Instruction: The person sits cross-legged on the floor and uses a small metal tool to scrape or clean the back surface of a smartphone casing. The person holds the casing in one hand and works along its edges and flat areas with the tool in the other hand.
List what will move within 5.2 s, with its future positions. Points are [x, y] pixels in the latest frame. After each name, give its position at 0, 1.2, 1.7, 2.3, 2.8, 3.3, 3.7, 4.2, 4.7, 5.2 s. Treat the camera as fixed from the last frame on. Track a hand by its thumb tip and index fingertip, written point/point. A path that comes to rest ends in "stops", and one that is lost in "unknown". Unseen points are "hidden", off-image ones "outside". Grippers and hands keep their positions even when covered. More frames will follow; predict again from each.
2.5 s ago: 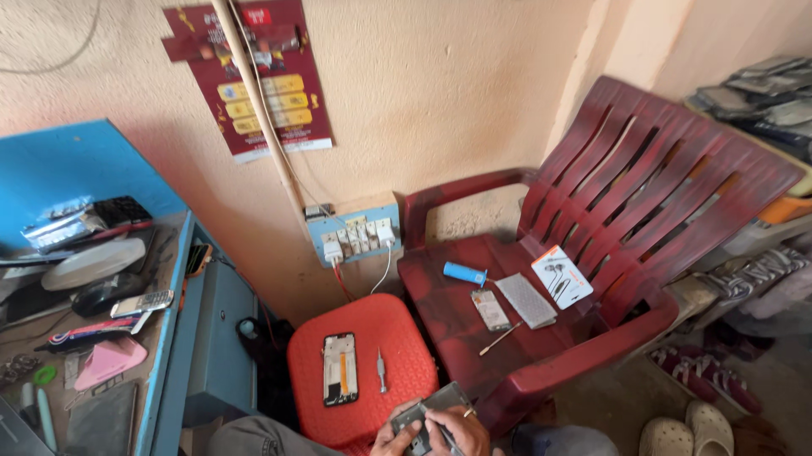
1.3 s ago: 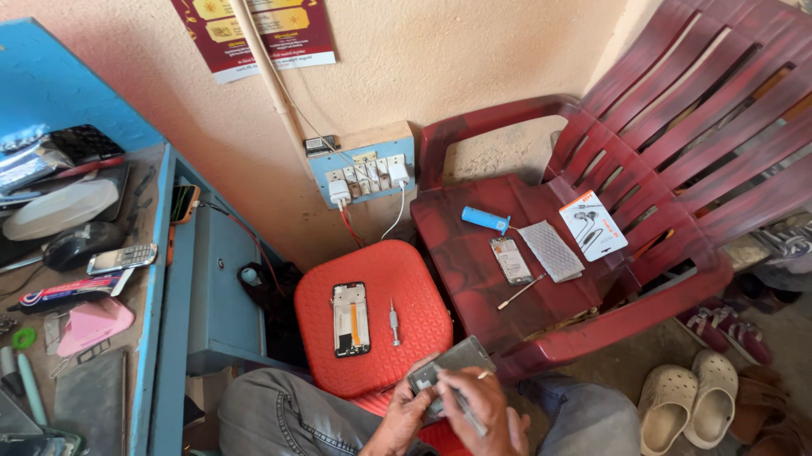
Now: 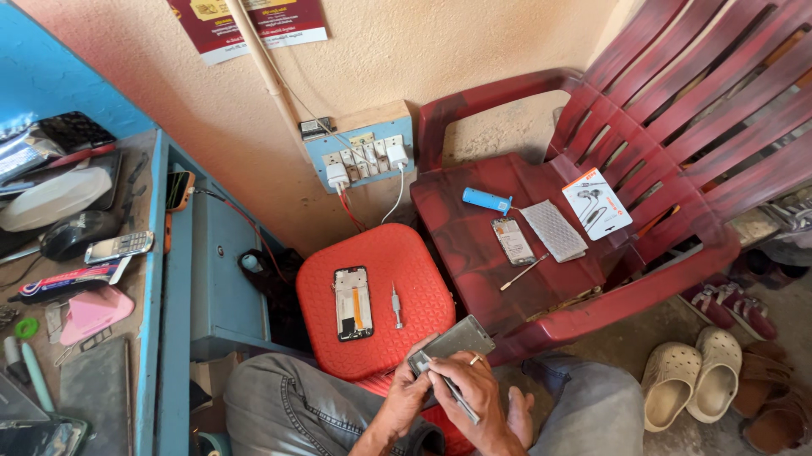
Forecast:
slim metal scraping tool: [453, 391] [473, 369] [470, 371] [460, 384] [460, 383] [468, 376] [464, 377] [472, 370] [475, 367] [478, 366]
right hand: [434, 372]/[434, 361] [454, 357]/[455, 345] [452, 359]/[453, 347] [441, 367]/[441, 357] [442, 367]/[443, 356] [448, 363]/[449, 350] [446, 364]/[446, 353] [454, 358]/[455, 345] stops

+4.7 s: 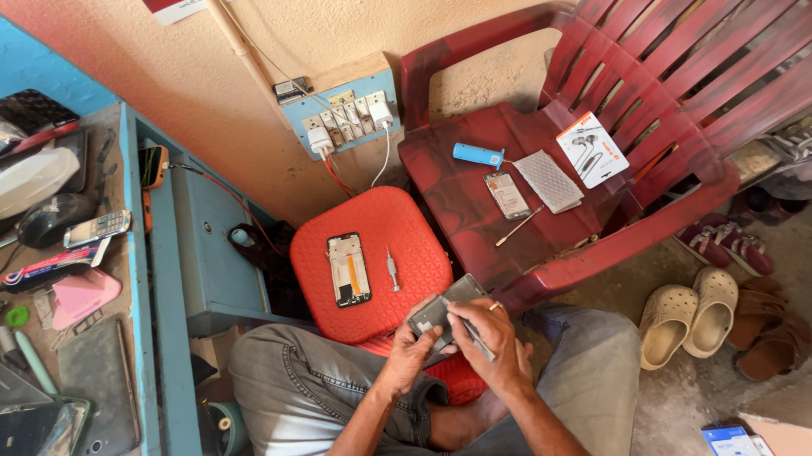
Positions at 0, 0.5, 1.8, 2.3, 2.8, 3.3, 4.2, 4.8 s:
slim metal scraping tool: [469, 328] [473, 327] [476, 324] [474, 328] [480, 323] [481, 320] [455, 344] [464, 334]
right hand: [450, 320]/[450, 308] [453, 318]/[454, 305] [455, 314]/[454, 303] [453, 318]/[453, 307] [460, 311]/[460, 300] [461, 309]/[461, 299] [436, 330]/[436, 320] [447, 323]/[448, 312]

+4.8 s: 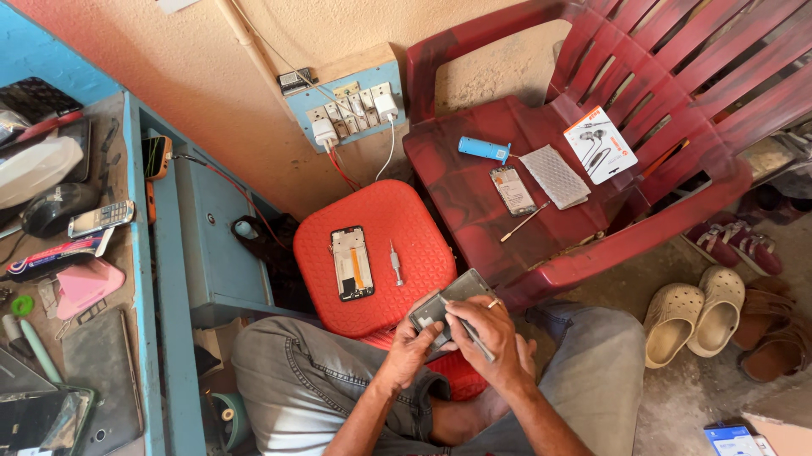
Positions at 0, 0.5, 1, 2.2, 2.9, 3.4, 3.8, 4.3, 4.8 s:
right hand: [451, 316]/[452, 305] [455, 315]/[455, 302] [456, 312]/[456, 301] [449, 318]/[450, 306] [441, 323]/[441, 311] [440, 321]/[440, 311] [458, 309]/[459, 300] [436, 325]/[436, 314] [443, 321]/[443, 310]

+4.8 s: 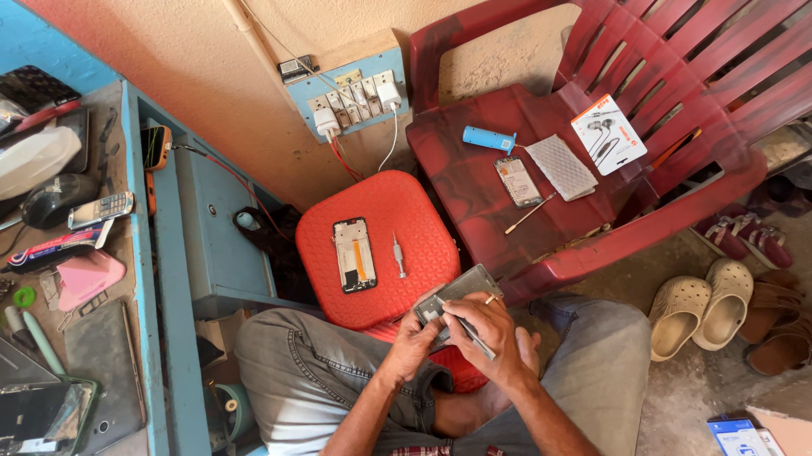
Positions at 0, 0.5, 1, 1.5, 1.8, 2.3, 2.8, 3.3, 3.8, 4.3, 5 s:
slim metal scraping tool: [467, 327] [470, 325] [482, 318] [475, 324] [484, 317] [476, 322] stops
right hand: [449, 316]/[449, 305] [453, 315]/[453, 303] [464, 306]/[464, 295] [455, 314]/[457, 303] [466, 305]/[466, 294] [458, 313]/[459, 301] stops

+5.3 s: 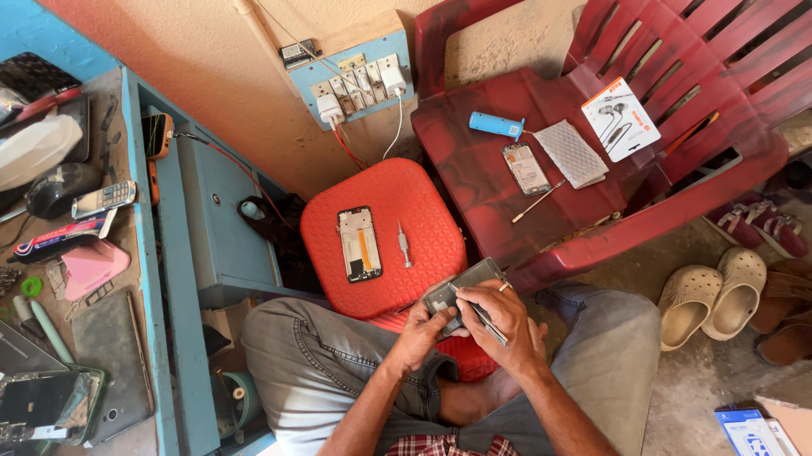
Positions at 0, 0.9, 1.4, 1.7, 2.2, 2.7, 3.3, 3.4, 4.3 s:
slim metal scraping tool: [478, 313] [484, 310] [490, 305] [495, 303] [490, 305] [501, 298] [503, 297] [495, 301] [508, 297]
right hand: [461, 304]/[463, 293] [464, 300]/[466, 288] [471, 293]/[472, 283] [476, 289]/[477, 280] [476, 291]/[477, 282] [485, 285]/[487, 275] [486, 283]/[489, 273] [483, 287]/[485, 275] [492, 281]/[493, 272]

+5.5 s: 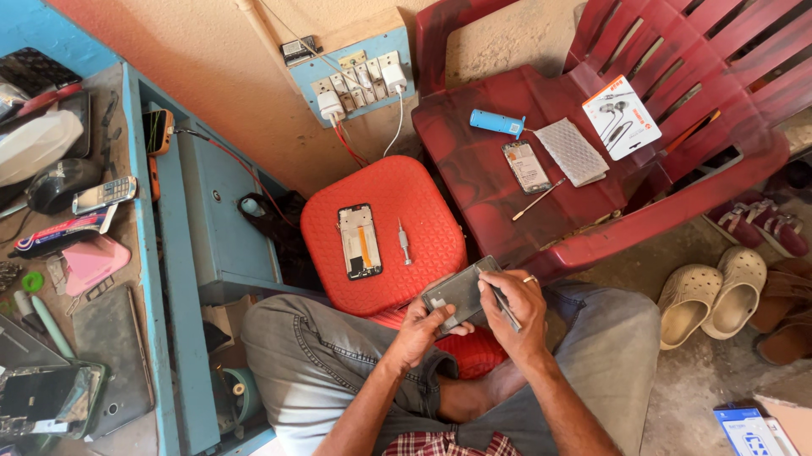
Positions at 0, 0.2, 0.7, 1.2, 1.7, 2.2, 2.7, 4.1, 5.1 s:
slim metal scraping tool: [500, 299] [494, 302] [486, 303] [485, 303] [484, 304] [482, 304] [488, 302] [487, 303] [515, 294]
right hand: [482, 284]/[483, 275] [476, 288]/[477, 278] [470, 290]/[471, 281] [467, 293]/[468, 282] [468, 292]/[468, 281] [464, 294]/[465, 284] [469, 293]/[468, 281] [472, 291]/[472, 281] [494, 278]/[496, 268]

